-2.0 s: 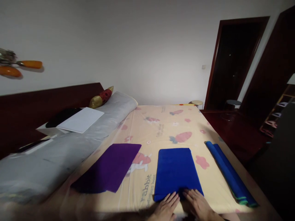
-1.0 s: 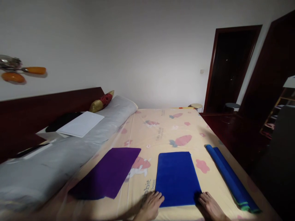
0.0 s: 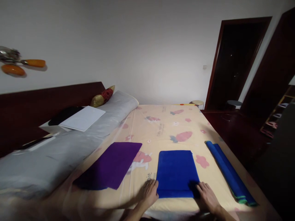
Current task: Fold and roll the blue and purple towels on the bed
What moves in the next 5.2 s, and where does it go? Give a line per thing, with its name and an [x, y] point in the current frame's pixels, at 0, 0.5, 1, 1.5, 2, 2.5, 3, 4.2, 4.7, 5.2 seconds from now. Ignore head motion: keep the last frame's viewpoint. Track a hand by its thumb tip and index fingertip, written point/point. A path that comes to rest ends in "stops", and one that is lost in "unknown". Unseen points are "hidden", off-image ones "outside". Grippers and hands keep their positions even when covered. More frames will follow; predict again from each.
left hand: [154, 194]/[159, 187] [169, 209]/[178, 194] [171, 209]/[178, 193] [165, 198]/[171, 186] [160, 193]/[164, 182] [174, 195]/[177, 181] [170, 190]/[173, 182] [170, 187]/[174, 176] [161, 181]/[162, 171] [167, 178]/[167, 169]
right hand: [201, 196]/[195, 188] [193, 205]/[186, 192] [187, 212]/[182, 198] [193, 202]/[188, 188] [193, 193]/[192, 180] [181, 193]/[177, 183] [186, 192]/[182, 186] [176, 186]/[173, 177] [187, 179]/[187, 171] [187, 174]/[188, 167]

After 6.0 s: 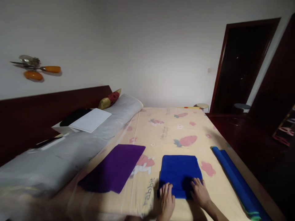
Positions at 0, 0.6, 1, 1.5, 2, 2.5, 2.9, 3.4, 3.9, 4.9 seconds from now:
left hand: [169, 192]/[171, 183] [166, 192]/[170, 188] [176, 191]/[179, 181] [170, 184]/[169, 175] [174, 184]/[176, 175] [183, 198]/[186, 183] [168, 197]/[173, 184] [165, 192]/[171, 185] [178, 191]/[181, 181] [168, 187]/[170, 180]
right hand: [194, 189]/[191, 181] [199, 192]/[195, 188] [188, 191]/[183, 183] [192, 184]/[193, 175] [191, 181]/[191, 175] [185, 191]/[182, 182] [197, 190]/[192, 185] [195, 192]/[191, 186] [183, 191]/[181, 182] [193, 189]/[191, 183]

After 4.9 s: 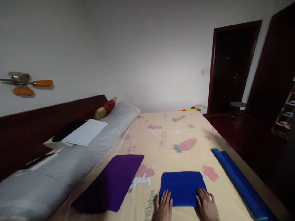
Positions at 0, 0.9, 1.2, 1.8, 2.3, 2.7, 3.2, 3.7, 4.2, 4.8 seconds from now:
left hand: [171, 201]/[172, 191] [171, 185]/[169, 177] [164, 176]/[165, 172] [162, 171]/[163, 171] [177, 187]/[177, 172] [160, 180]/[162, 171] [174, 208]/[177, 197] [185, 207]/[186, 191] [171, 206]/[170, 188] [166, 201]/[170, 194]
right hand: [197, 200]/[194, 192] [194, 186]/[195, 179] [197, 177]/[196, 173] [200, 169]/[199, 169] [188, 186]/[186, 173] [199, 183]/[195, 174] [192, 206]/[190, 196] [190, 207]/[186, 191] [199, 204]/[197, 187] [200, 199]/[196, 194]

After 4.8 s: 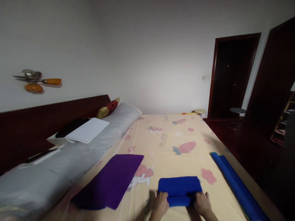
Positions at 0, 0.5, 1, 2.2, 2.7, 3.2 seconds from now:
left hand: [164, 200]/[168, 194] [173, 197]/[173, 189] [178, 191]/[177, 184] [161, 204]/[164, 190] [173, 196]/[174, 183] [176, 196]/[175, 180]
right hand: [198, 200]/[193, 195] [189, 196]/[188, 189] [183, 191]/[182, 185] [198, 201]/[194, 191] [191, 196]/[188, 185] [184, 194]/[183, 181]

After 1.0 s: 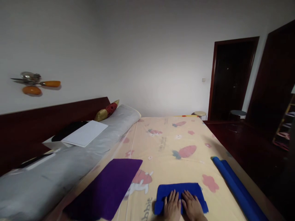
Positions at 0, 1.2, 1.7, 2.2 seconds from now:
left hand: [178, 200]/[178, 192] [160, 214]/[163, 199] [173, 206]/[174, 191] [176, 205]/[175, 188]
right hand: [184, 200]/[182, 193] [200, 212]/[196, 200] [193, 206]/[189, 193] [185, 203]/[184, 189]

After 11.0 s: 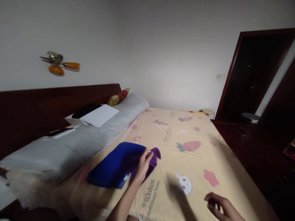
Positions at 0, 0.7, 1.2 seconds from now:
purple towel: [148, 163] [195, 208] [197, 208]
left hand: [152, 153]/[152, 155] [202, 215]/[198, 196] [189, 185]/[186, 189]

